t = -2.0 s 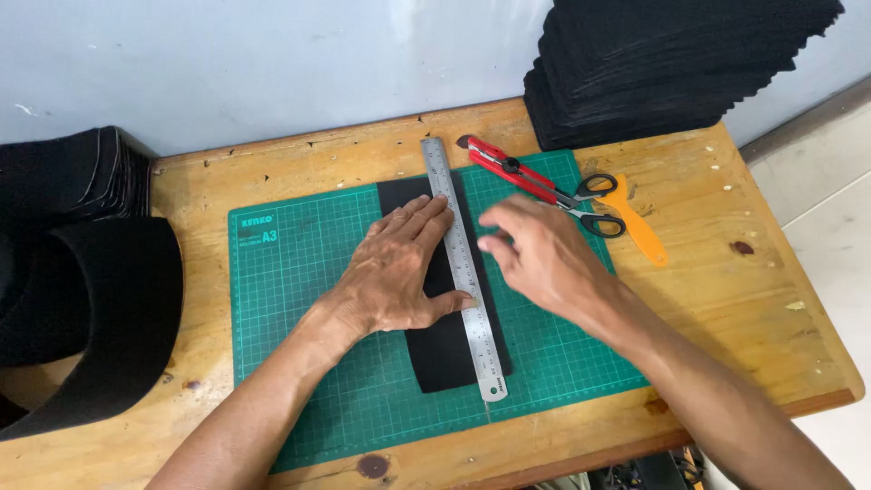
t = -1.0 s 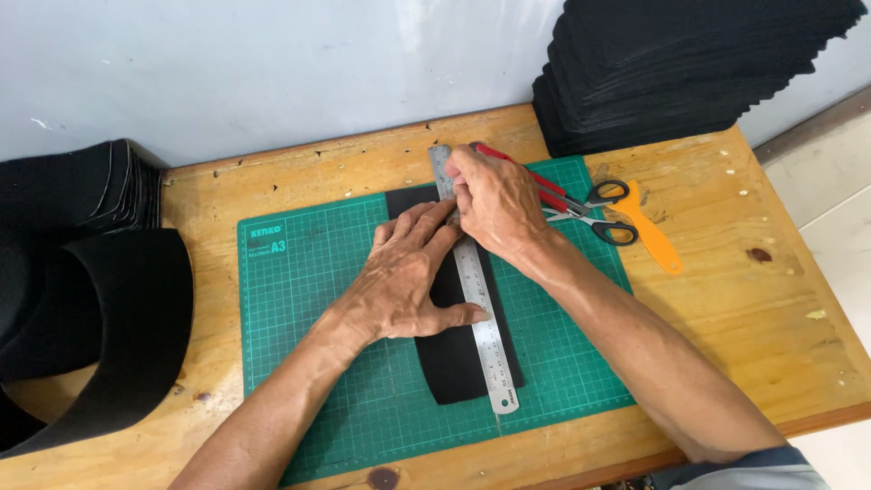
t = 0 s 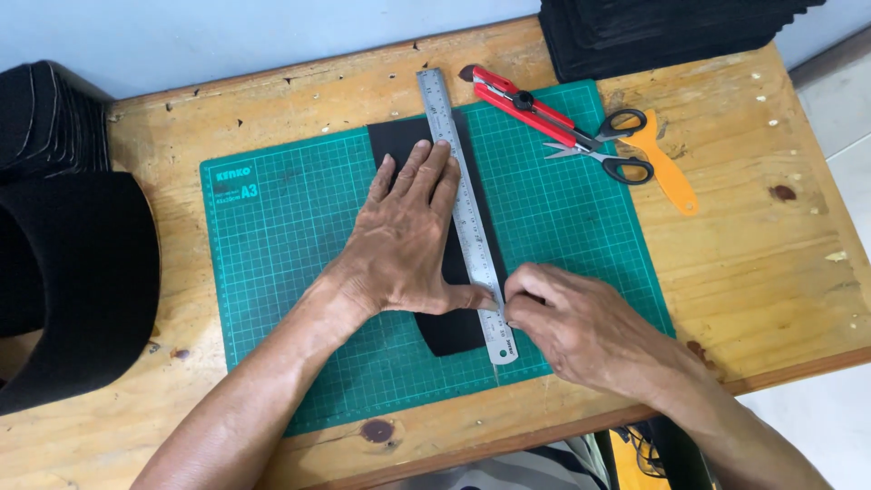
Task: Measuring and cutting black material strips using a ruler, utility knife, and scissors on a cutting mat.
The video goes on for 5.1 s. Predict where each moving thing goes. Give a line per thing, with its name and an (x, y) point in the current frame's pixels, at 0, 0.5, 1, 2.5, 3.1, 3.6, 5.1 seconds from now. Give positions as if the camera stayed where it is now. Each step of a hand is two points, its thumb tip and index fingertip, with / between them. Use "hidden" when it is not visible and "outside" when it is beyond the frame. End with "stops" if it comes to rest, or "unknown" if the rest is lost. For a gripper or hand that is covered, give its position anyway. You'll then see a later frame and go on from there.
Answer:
left hand: (494, 305)/(458, 160) (488, 285)/(459, 161) (488, 289)/(456, 160) (487, 291)/(455, 162) (486, 290)/(455, 166) (490, 293)/(454, 167) (486, 304)/(454, 175)
right hand: (511, 313)/(520, 321) (514, 317)/(523, 325) (500, 207)/(506, 215) (450, 129)/(445, 125) (505, 355)/(512, 329) (514, 346)/(511, 329) (526, 336)/(522, 331)

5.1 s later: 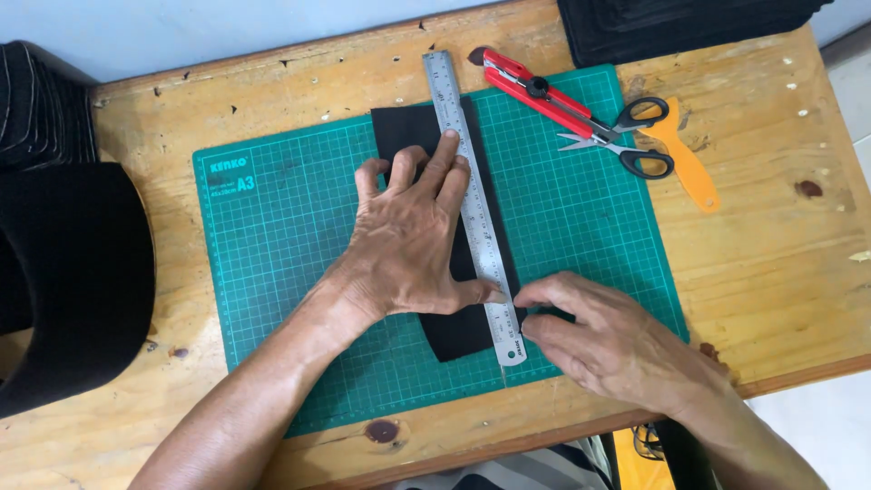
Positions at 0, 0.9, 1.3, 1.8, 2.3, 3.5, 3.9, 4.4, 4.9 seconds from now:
red utility knife: (542, 95) (542, 95) (542, 95) (542, 95) (555, 59) (525, 143) (518, 145) (500, 157) (501, 173)
right hand: (534, 337)/(530, 332) (531, 326)/(525, 321) (528, 323)/(523, 323) (545, 193)/(540, 189) (564, 77)/(574, 83) (491, 135)/(487, 105) (485, 138)/(482, 108) (469, 149)/(461, 116) (471, 169)/(463, 125)

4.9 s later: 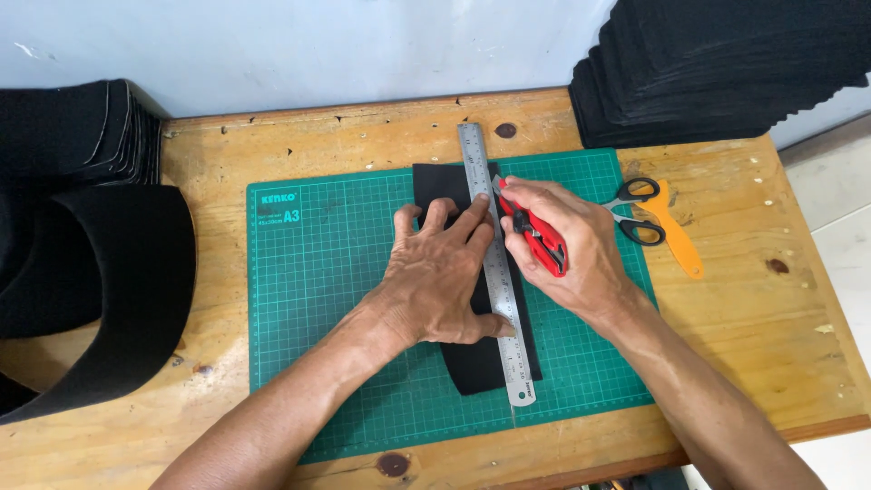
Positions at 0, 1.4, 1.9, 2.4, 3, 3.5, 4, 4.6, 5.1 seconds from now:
red utility knife: (531, 229) (570, 384) (586, 442) (591, 474) (568, 223) (553, 203) (538, 212) (532, 232) (544, 269)
right hand: (503, 223)/(500, 187) (537, 366)/(535, 338) (556, 420)/(546, 385) (562, 447)/(548, 413) (533, 212)/(542, 181) (518, 196)/(525, 171) (506, 204)/(512, 171) (504, 222)/(503, 193) (514, 261)/(515, 231)

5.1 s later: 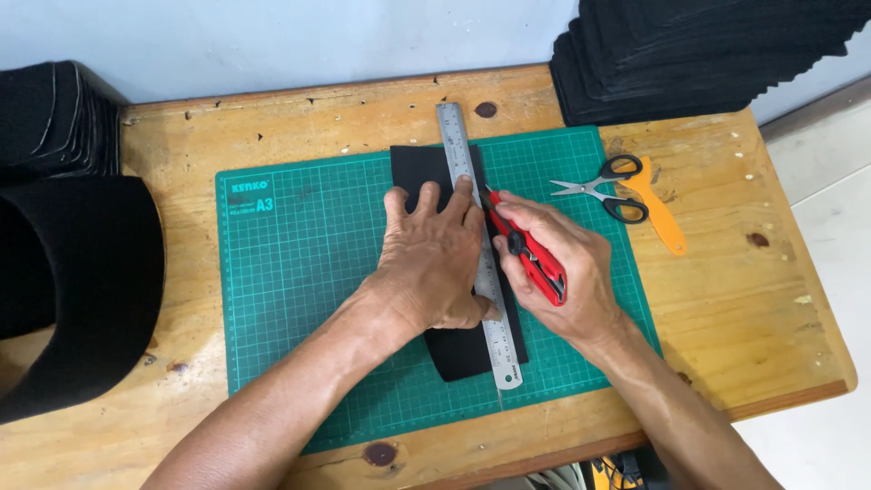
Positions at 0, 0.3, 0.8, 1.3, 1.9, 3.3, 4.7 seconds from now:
steel ruler: (482, 245) (481, 246) (482, 243) (482, 246) (484, 247) (529, 227) (513, 202)
black rectangular material piece: (457, 263) (457, 263) (455, 262) (451, 262) (454, 263) (455, 267) (436, 161)
red utility knife: (527, 249) (527, 265) (539, 309) (566, 416) (610, 312) (593, 293) (593, 293)
thin black offcut strip: hidden hidden hidden hidden (500, 270) (500, 270) (485, 242)
left hand: (491, 313)/(468, 221) (490, 316)/(467, 221) (492, 319)/(467, 221) (496, 322)/(469, 220) (496, 322)/(469, 219) (417, 198)/(416, 187) (467, 184)/(448, 153)
right hand: (496, 242)/(496, 210) (498, 257)/(501, 223) (509, 301)/(507, 265) (540, 400)/(531, 364) (616, 288)/(584, 266) (490, 214)/(489, 176) (476, 218)/(474, 225)

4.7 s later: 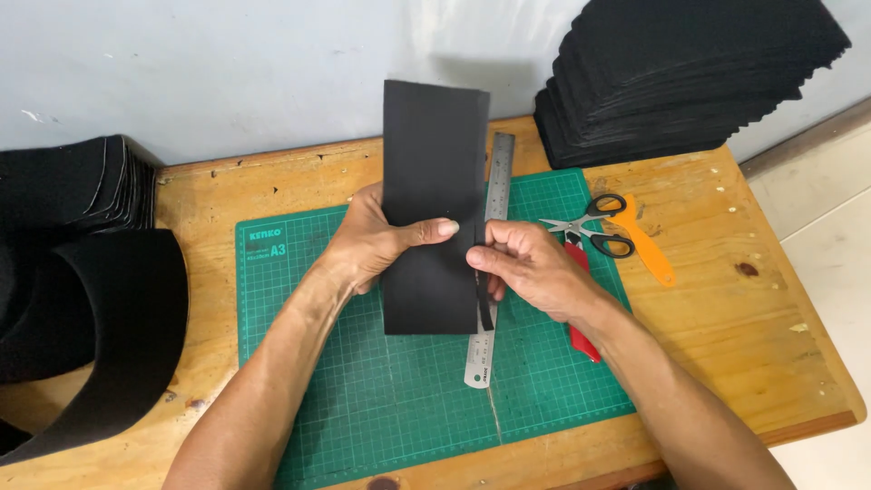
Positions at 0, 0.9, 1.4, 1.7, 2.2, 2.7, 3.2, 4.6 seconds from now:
black rectangular material piece: (433, 207) (454, 214) (439, 254) (422, 298) (432, 295) (418, 304) (417, 309) (412, 329)
thin black offcut strip: (482, 279) (480, 283) (502, 297) (521, 309) (492, 316) (513, 326) (486, 332) (480, 352)
left hand: (460, 228)/(443, 200) (464, 278)/(459, 241) (459, 266)/(454, 250) (451, 281)/(449, 267) (476, 275)/(473, 253) (460, 278)/(459, 259) (487, 277)/(480, 255) (499, 294)/(495, 261)
right hand: (472, 257)/(471, 263) (481, 251)/(471, 255) (482, 275)/(493, 301) (497, 293)/(512, 312) (482, 280)/(502, 309) (489, 298)/(521, 317) (484, 280)/(505, 295) (480, 292)/(507, 308)

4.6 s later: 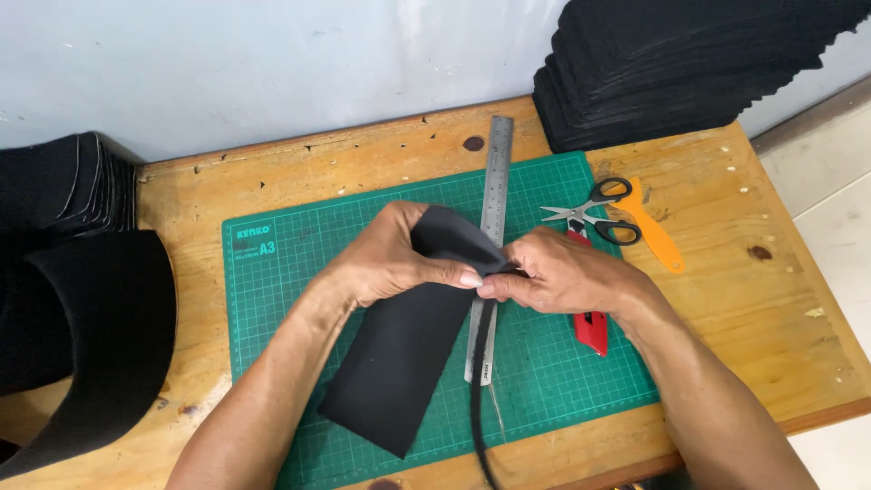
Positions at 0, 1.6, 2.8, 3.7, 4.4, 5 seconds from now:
black rectangular material piece: (408, 327) (421, 321) (409, 251) (394, 215) (399, 149) (419, 162)
black-handled scissors: (595, 212) (595, 212) (595, 212) (591, 211) (575, 181) (496, 184)
thin black offcut strip: (480, 347) (641, 241) hidden hidden hidden hidden
left hand: (498, 289)/(494, 253) (460, 245)/(457, 228) (369, 156)/(342, 167) (352, 154)/(343, 131) (390, 167)/(367, 108) (394, 164)/(380, 120)
right hand: (479, 285)/(507, 301) (645, 192)/(697, 162) (772, 362)/(775, 345) (621, 228)/(606, 190) (546, 232)/(570, 190) (477, 217)/(508, 179)

